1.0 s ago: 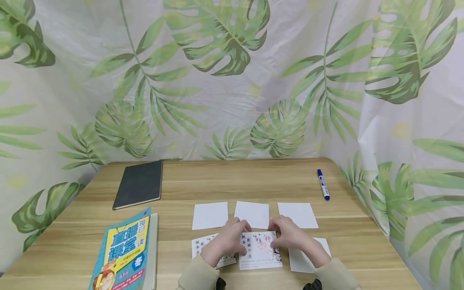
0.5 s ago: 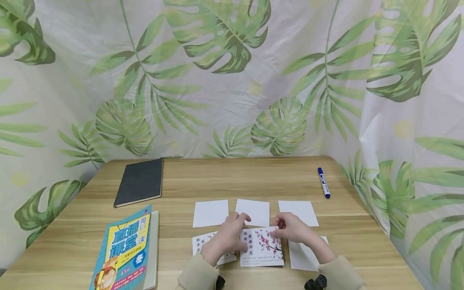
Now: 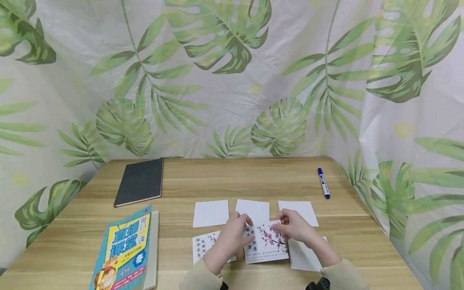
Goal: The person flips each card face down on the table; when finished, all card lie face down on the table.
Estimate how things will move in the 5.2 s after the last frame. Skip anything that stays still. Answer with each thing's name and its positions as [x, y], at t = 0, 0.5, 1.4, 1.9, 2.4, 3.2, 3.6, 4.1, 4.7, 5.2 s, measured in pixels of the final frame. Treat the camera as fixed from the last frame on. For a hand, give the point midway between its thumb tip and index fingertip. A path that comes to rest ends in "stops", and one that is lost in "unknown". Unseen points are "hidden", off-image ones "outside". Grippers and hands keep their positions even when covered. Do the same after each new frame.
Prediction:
left hand: [244, 231] [256, 230] [250, 220] [240, 225] [235, 237] [226, 213] [203, 211] [189, 222] [191, 232] [191, 240]
right hand: [265, 224] [261, 217] [252, 227] [263, 228] [264, 233] [260, 217] [244, 211] [226, 222] [218, 228] [217, 231]

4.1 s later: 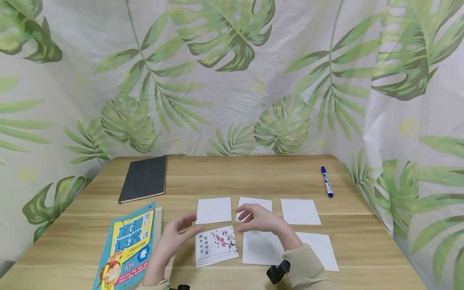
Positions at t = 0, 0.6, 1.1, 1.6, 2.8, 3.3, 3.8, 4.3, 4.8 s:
white card with plum blossom print: [216, 246] [216, 246] [216, 246] [215, 247] [216, 237] [211, 238] [212, 234] [217, 243] [217, 243]
left hand: [191, 219] [194, 229] [194, 237] [193, 240] [193, 214] [200, 218] [192, 224] [192, 235] [193, 237]
right hand: [228, 219] [221, 225] [219, 228] [218, 230] [209, 229] [203, 220] [218, 223] [224, 233] [224, 234]

